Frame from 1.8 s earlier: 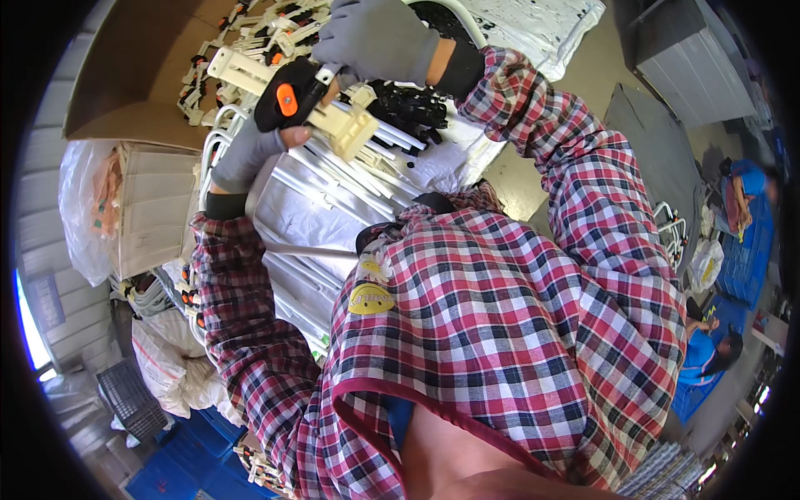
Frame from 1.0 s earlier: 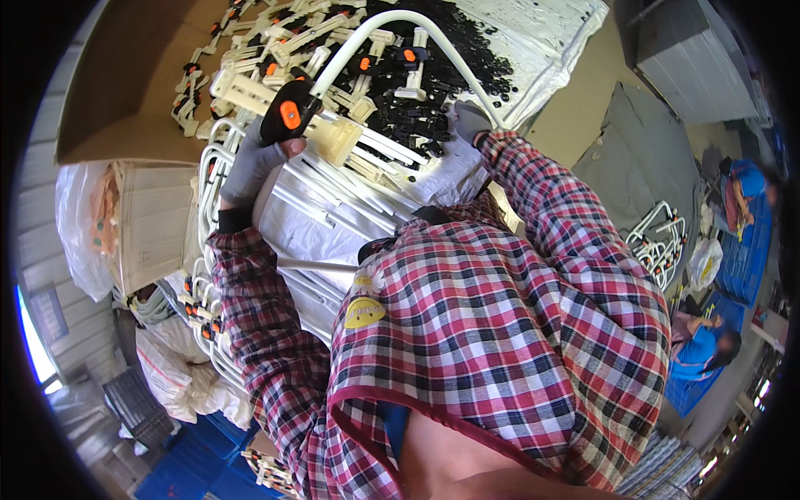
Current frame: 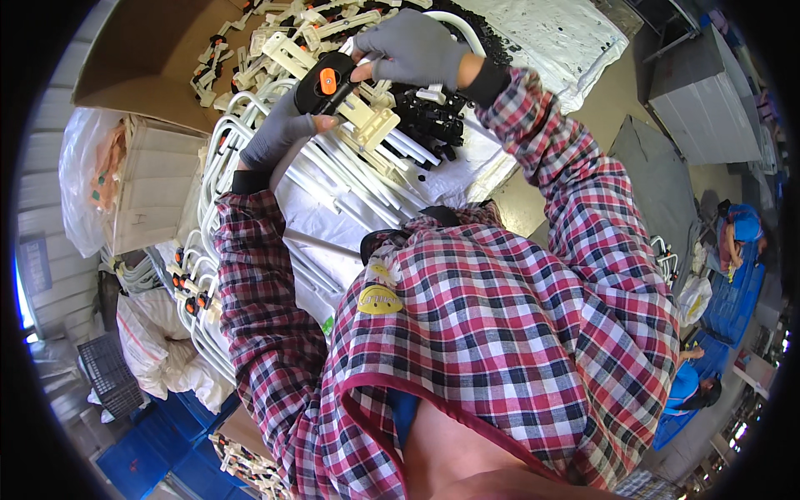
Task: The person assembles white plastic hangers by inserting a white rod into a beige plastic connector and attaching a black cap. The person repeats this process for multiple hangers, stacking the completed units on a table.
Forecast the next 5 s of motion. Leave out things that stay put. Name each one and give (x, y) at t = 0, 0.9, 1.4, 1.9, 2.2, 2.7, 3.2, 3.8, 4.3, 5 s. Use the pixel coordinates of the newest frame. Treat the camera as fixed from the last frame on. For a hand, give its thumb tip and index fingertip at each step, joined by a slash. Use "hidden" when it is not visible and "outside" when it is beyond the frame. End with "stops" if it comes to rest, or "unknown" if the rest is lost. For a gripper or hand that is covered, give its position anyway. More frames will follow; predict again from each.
white U-shaped rod: (345, 86) (263, 38) (177, 335) (209, 320) (209, 320) (209, 320) (209, 320) (209, 320) hidden hidden
beige connector with black and orange hub: (326, 82) outside (178, 345) (205, 326) stops
white U-shaped rod: hidden (248, 213) (248, 213) (248, 213) (262, 183) (254, 218) (194, 247) hidden (251, 101) (169, 245)
left hand: (335, 119)/(341, 79) (238, 263)/(190, 284) (237, 338)/(234, 341) (267, 301)/(254, 301) (275, 255)/(255, 255) (268, 306)/(254, 306) (224, 377)/(198, 376) (182, 470)/(121, 460) (241, 130)/(237, 119) (188, 274)/(194, 285)
right hand: (356, 80)/(366, 59) (457, 103)/(457, 117) (375, 209)/(374, 198) (406, 191)/(405, 184) (401, 209)/(397, 197) (363, 202)/(356, 179) (351, 191)/(339, 172) (346, 106)/(342, 107) (486, 91)/(482, 100) (446, 74)/(444, 71)

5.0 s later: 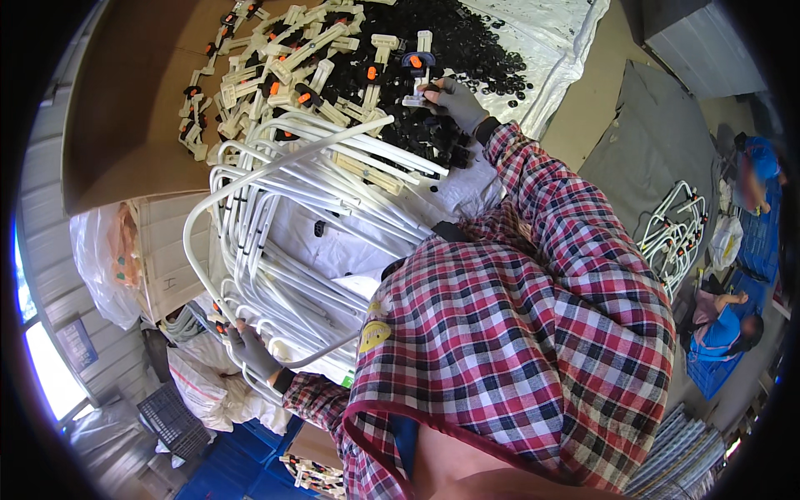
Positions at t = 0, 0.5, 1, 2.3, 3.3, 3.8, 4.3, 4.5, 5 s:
white U-shaped rod: (219, 297) (226, 295) (233, 285) (262, 164) (239, 241) (282, 184) (307, 149) (254, 193) (231, 264)
beige connector with black and orange hub: (418, 61) (418, 61) (418, 61) (484, 56) (445, 98) (362, 36) (294, 167) (246, 212) (229, 281)
small black cap: (426, 90) (425, 102) (422, 105) (260, 175) hidden hidden hidden hidden hidden
left hand: (238, 320)/(245, 329) (233, 299)/(242, 304) (247, 281)/(234, 275) (268, 164)/(256, 161) (244, 244)/(240, 231) (290, 187)/(268, 165) (304, 172)/(295, 156) (263, 212)/(254, 189) (239, 274)/(233, 264)
right hand: (427, 93)/(426, 90) (431, 103)/(426, 100) (411, 121)/(411, 113) (497, 46)/(487, 47) (466, 92)/(443, 96) (348, 58)/(337, 45) (309, 146)/(246, 123) (399, 32)/(395, 16) (459, 128)/(467, 119)

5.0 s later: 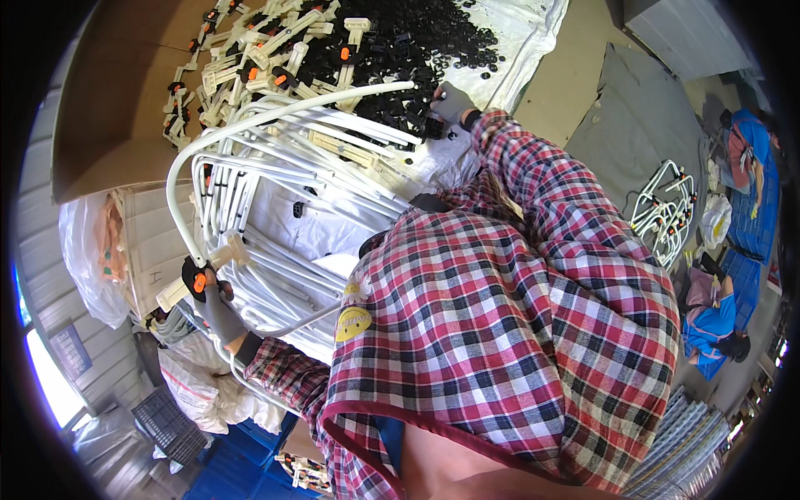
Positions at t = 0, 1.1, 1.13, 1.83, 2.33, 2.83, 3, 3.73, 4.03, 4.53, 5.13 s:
white U-shaped rod: (199, 262) (200, 279) (200, 279) (201, 276) (269, 136) (326, 75) (316, 87) (295, 109) (292, 117) (298, 105) (235, 57)
beige connector with black and orange hub: (199, 280) (200, 293) (201, 293) (200, 289) (246, 146) (305, 96) (296, 109) (277, 105) (274, 110) (281, 104) (184, 212)
small black cap: (436, 100) (453, 108) (454, 108) (478, 120) (278, 120) hidden hidden hidden hidden hidden hidden
left hand: (207, 272)/(201, 262) (210, 285)/(205, 282) (212, 287)/(205, 285) (206, 286)/(202, 282) (269, 158)/(269, 123) (328, 125)/(312, 64) (317, 137)/(302, 80) (282, 132)/(293, 85) (281, 130)/(295, 89) (296, 144)/(285, 109) (236, 336)/(204, 366)
right hand: (428, 104)/(436, 94) (462, 111)/(441, 114) (463, 112)/(442, 114) (477, 137)/(469, 138) (285, 93)/(293, 77) (385, 78)/(379, 47) (439, 123)/(439, 110) (330, 81)/(309, 72) (318, 100)/(299, 79) (337, 62)/(332, 37) (364, 140)/(363, 145)

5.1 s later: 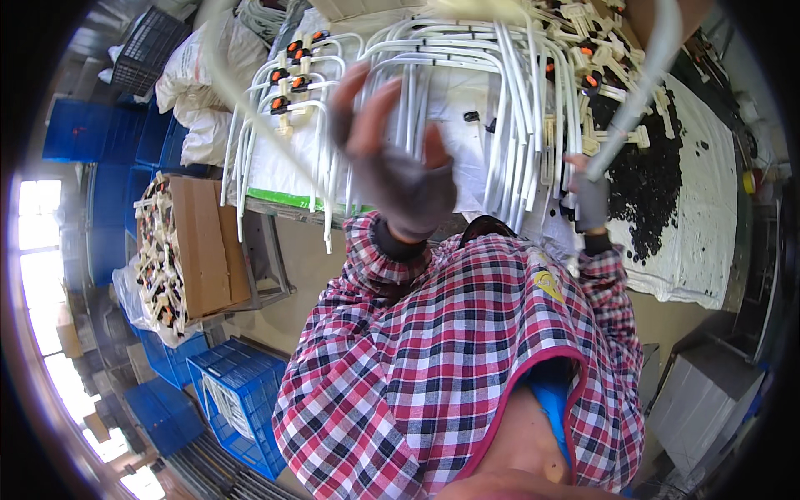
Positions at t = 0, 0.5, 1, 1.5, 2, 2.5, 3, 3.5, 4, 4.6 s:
white U-shaped rod: (650, 75) (292, 104) (287, 97) (280, 96) (290, 106) (290, 106) hidden hidden hidden hidden
beige connector with black and orange hub: (481, 6) (282, 106) (276, 98) (268, 95) (278, 105) (278, 105) hidden hidden hidden hidden
white U-shaped rod: hidden (421, 7) outside outside (478, 1) outside outside (520, 34) (332, 48) (352, 45)
left hand: (444, 112)/(399, 71) (328, 172)/(321, 159) (339, 162)/(327, 147) (351, 119)/(335, 104) (367, 80)/(343, 75) (382, 96)/(362, 83) (340, 36)/(276, 33) (523, 41)/(524, 41) (358, 53)/(357, 61) (386, 48)/(387, 52)
right hand: (573, 175)/(564, 172) (494, 193)/(496, 187) (533, 131)/(545, 117) (533, 109)/(548, 96) (571, 145)/(585, 143) (558, 81)/(550, 99) (666, 103)/(640, 108) (651, 241)/(624, 253) (602, 193)/(606, 178) (595, 189)/(596, 188)

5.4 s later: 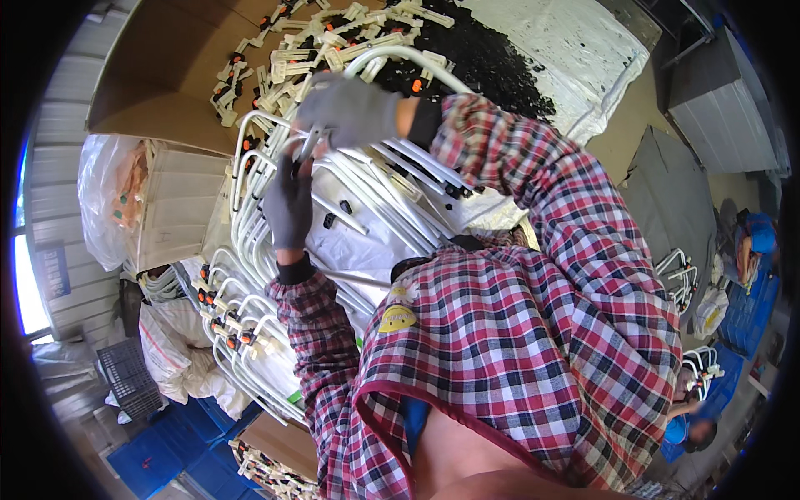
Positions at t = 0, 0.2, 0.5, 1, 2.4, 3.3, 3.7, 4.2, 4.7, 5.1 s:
white U-shaped rod: (306, 146) (270, 206) (257, 245) (242, 287) (329, 127) (240, 244) (238, 240) (244, 232) (372, 140) (403, 111)
beige connector with black and orange hub: (334, 93) (334, 93) (371, 76) (414, 98) (321, 150) (235, 259) (233, 255) (237, 244) (351, 158) (404, 128)
small black cap: (312, 132) (270, 213) hidden hidden hidden hidden hidden hidden hidden hidden
small black cap: hidden hidden hidden hidden hidden (461, 125) (484, 130) (472, 133) (379, 131) hidden
left hand: (308, 168)/(291, 147) (270, 209)/(270, 200) (260, 250)/(256, 240) (248, 294)/(251, 289) (322, 165)/(318, 153) (248, 256)/(246, 250) (243, 253)/(253, 253) (248, 241)/(244, 227) (356, 189)/(362, 128) (396, 150)/(385, 100)
right hand: (323, 132)/(312, 115) (381, 49)/(395, 45) (392, 60)/(393, 66) (413, 68)/(415, 61) (406, 58)/(384, 34) (462, 127)/(452, 125) (486, 137)/(475, 139) (469, 149)/(466, 138) (390, 126)/(387, 111) (493, 142)/(490, 124)

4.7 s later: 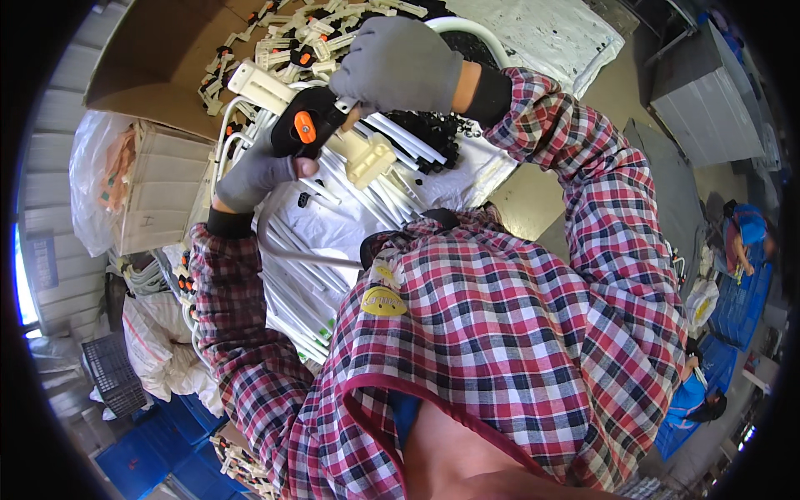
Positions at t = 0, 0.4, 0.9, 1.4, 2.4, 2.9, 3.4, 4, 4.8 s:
white U-shaped rod: (338, 112) (374, 82) (362, 91) (350, 100) (372, 98) (260, 129) (183, 369) (212, 339) (210, 347)
beige connector with black and orange hub: (306, 124) (351, 94) (344, 91) (336, 87) (350, 99) (257, 97) (181, 383) (207, 348) (207, 356)
white U-shaped rod: hidden hidden hidden hidden hidden (179, 230) (179, 230) (203, 147) outside
small black cap: hidden hidden (464, 119) (365, 81) (381, 90) hidden hidden hidden hidden
left hand: (317, 163)/(328, 101) (364, 122)/(356, 73) unknown
right hand: (358, 98)/(356, 82) (473, 123)/(470, 104) (462, 117)/(462, 113) (379, 86)/(368, 69) (426, 75)/(417, 34) (485, 104)/(497, 124) (346, 290)/(337, 281) (380, 151)/(375, 142) (386, 62)/(380, 103)

